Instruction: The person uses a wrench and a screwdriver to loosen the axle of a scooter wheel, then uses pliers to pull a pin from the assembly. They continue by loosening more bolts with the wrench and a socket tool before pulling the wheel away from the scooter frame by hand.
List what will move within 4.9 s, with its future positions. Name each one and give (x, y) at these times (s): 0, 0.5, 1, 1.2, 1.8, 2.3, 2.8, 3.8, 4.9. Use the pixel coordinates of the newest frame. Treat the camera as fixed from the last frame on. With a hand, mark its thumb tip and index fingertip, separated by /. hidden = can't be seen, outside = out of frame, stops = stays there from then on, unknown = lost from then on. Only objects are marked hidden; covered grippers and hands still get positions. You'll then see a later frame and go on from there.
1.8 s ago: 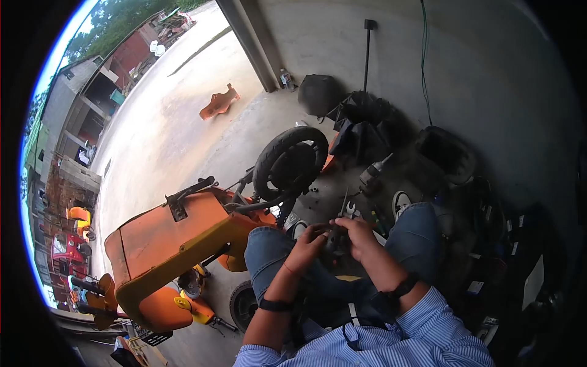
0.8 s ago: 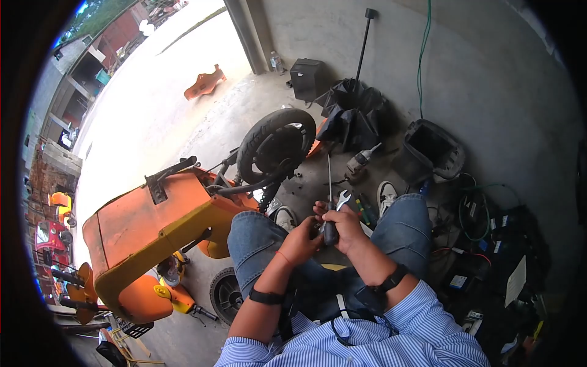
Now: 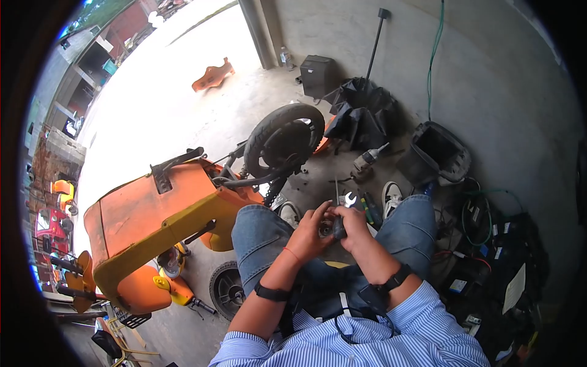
black-handled screwdriver: (338, 220) (329, 216) (289, 193) (276, 170) (289, 159) (289, 159) (265, 154) (292, 158) (295, 151)
small silver open-end wrench: (345, 209) (340, 209) (330, 228) (337, 213) (343, 206) (345, 203) (339, 201) (342, 184) (305, 159)
left hand: (333, 236)/(327, 201) (331, 228)/(330, 205) (301, 196)/(294, 183) (288, 174)/(283, 161) (292, 168)/(292, 151) (293, 169)/(289, 151) (278, 154)/(267, 150) (303, 158)/(296, 153) (302, 153)/(295, 147)
right hand: (333, 209)/(333, 206) (347, 199)/(332, 203) (333, 213)/(328, 212) (333, 208)/(328, 206) (337, 201)/(335, 201) (337, 200)/(335, 198) (331, 200)/(329, 197) (339, 204)/(335, 197) (312, 172)/(313, 167)

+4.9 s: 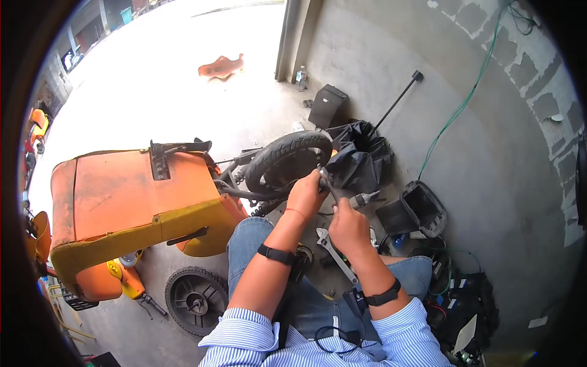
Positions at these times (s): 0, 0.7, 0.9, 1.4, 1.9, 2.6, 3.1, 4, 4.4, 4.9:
black-handled screwdriver: (321, 183) (322, 181) (323, 180) (317, 180) (315, 175) (326, 177) (342, 180) (327, 166) (328, 184) (327, 174)
small silver open-end wrench: (335, 195) (351, 185) (369, 195) (371, 212) (361, 202) (357, 211) (351, 214) (314, 240) stops
large adjustable wrench: (337, 257) (337, 257) (337, 257) (337, 257) (337, 257) (337, 257) (337, 257) (337, 257) (327, 256) (339, 230)
left hand: (327, 186)/(322, 178) (329, 183)/(324, 174) (330, 187)/(324, 176) (331, 180)/(321, 178) (327, 174)/(322, 174) (338, 181)/(332, 180) (345, 179)/(352, 169) (329, 164)/(332, 158) (334, 179)/(335, 175) (340, 172)/(331, 175)
right hand: (339, 209)/(340, 205) (350, 203)/(351, 199) (356, 202)/(356, 197) (374, 225)/(375, 225) (375, 216)/(373, 216) (377, 226)/(373, 226) (368, 227)/(365, 228) (335, 255)/(344, 251) (333, 269)/(338, 267) (335, 238)/(339, 242)

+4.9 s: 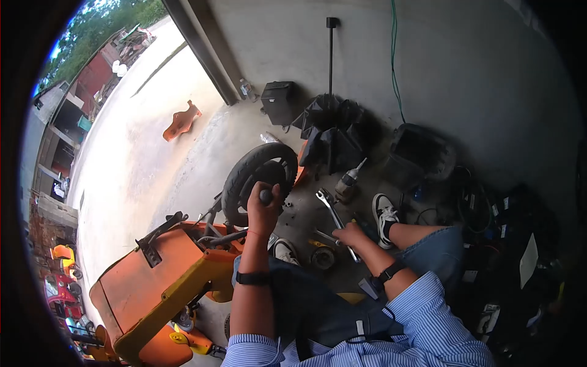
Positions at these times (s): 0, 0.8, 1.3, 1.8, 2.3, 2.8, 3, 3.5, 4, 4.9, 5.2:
black-handled screwdriver: (266, 195) (292, 193) (280, 201) (287, 190) (283, 191) (299, 195) (288, 189) (290, 186) (282, 185) stops
large adjustable wrench: (338, 223) (314, 203) (315, 215) (390, 204) (389, 178) (321, 201) (343, 181) (326, 191) (343, 186) (360, 215) (356, 213)
left hand: (278, 186)/(272, 192) (298, 197)/(291, 188) (296, 191)/(286, 186) (295, 191)/(287, 185) (294, 190)/(284, 186) (308, 198)/(301, 192) (296, 189)/(288, 187) (296, 186)/(288, 183) (289, 185)/(280, 181) (296, 185)/(288, 174) (294, 185)/(287, 174)
right hand: (335, 233)/(342, 235) (324, 237)/(329, 233) (333, 247)/(337, 242) (348, 243)/(347, 240) (370, 227)/(372, 223) (331, 239)/(332, 236) (345, 234)/(345, 228) (333, 233)/(330, 229) (339, 233)/(338, 230) (360, 251)/(362, 247) (358, 253)/(360, 248)

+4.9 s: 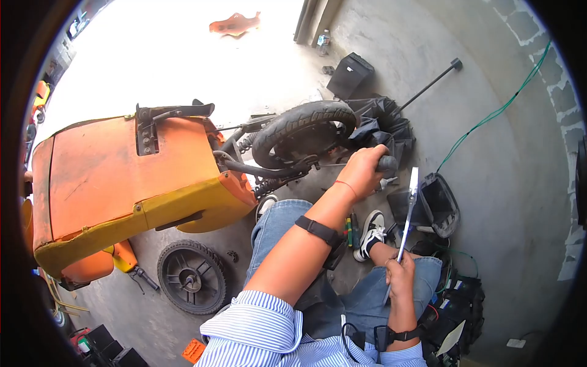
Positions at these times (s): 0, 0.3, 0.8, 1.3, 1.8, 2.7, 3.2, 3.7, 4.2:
black-handled screwdriver: (371, 164) (370, 163) (367, 162) (363, 164) (332, 153) (349, 174) (334, 164) (327, 165) (328, 166)
large adjustable wrench: (406, 229) (402, 226) (402, 229) (391, 230) (391, 243) (371, 240) (361, 245) stops
left hand: (383, 171)/(386, 157) (380, 170)/(385, 157) (377, 168)/(381, 154) (372, 171)/(377, 156) (350, 155)/(350, 147) (360, 174)/(362, 163) (352, 162)/(351, 156) (347, 164)/(345, 157) (346, 164)/(345, 156)
right hand: (389, 260)/(392, 258) (385, 261)/(388, 257) (385, 259)/(388, 256) (377, 259)/(380, 255) (378, 256)/(384, 260) (363, 244)/(372, 249) (353, 245)/(361, 250) stops

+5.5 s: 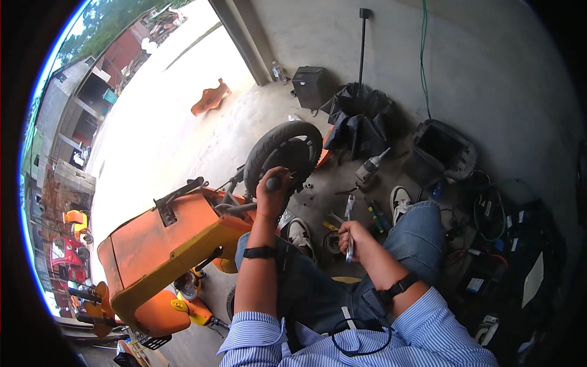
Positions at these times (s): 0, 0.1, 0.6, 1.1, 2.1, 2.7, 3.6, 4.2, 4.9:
large adjustable wrench: (349, 225) (350, 225) (354, 226) (343, 214) (275, 209) (284, 201) (252, 175) (275, 184) (280, 170)
left hand: (289, 177)/(286, 171) (290, 177)/(287, 171) (293, 180)/(291, 182) (285, 181)/(283, 188) (286, 178)/(284, 181) (285, 181)/(280, 174) (286, 177)/(282, 181) (289, 179)/(286, 174) (293, 180)/(288, 174)
right hand: (339, 229)/(350, 232) (340, 229)/(349, 232) (344, 235)/(351, 237) (352, 248)/(357, 240) (295, 243)/(296, 233) (307, 227)/(309, 219) (278, 216)/(277, 207) (301, 216)/(304, 208) (304, 207)/(308, 199)

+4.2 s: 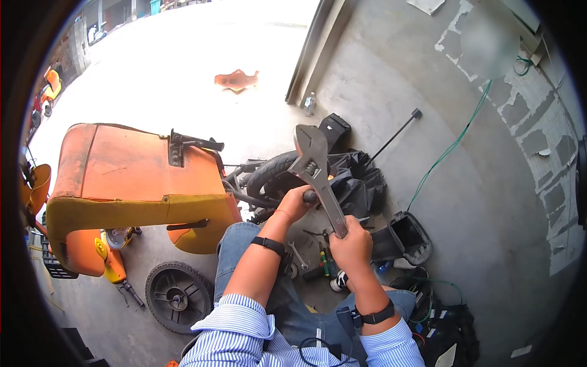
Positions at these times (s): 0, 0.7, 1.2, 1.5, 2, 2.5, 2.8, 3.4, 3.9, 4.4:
black-handled screwdriver: (307, 196) (310, 195) (308, 194) (311, 194) (304, 186) (295, 180) (288, 178) (282, 172) (279, 164) (310, 190)
large adjustable wrench: (328, 198) (340, 190) (324, 199) (373, 197) (357, 250) (363, 238) (360, 238) (366, 244) (372, 244) (366, 242)
left hand: (319, 200)/(318, 194) (317, 201)/(316, 195) (317, 198)/(315, 194) (322, 192)/(313, 195) (319, 186)/(312, 193) (309, 176)/(304, 186) (299, 171)/(297, 180) (293, 165)/(289, 176) (289, 158)/(286, 168) (322, 193)/(315, 196)
right hand: (336, 233)/(342, 227) (345, 226)/(350, 222) (332, 230)/(338, 224) (366, 233)/(367, 230) (350, 262)/(349, 261) (353, 244)/(360, 247) (351, 243)/(357, 246) (356, 246)/(362, 250) (363, 247)/(367, 250) (357, 245)/(363, 248)

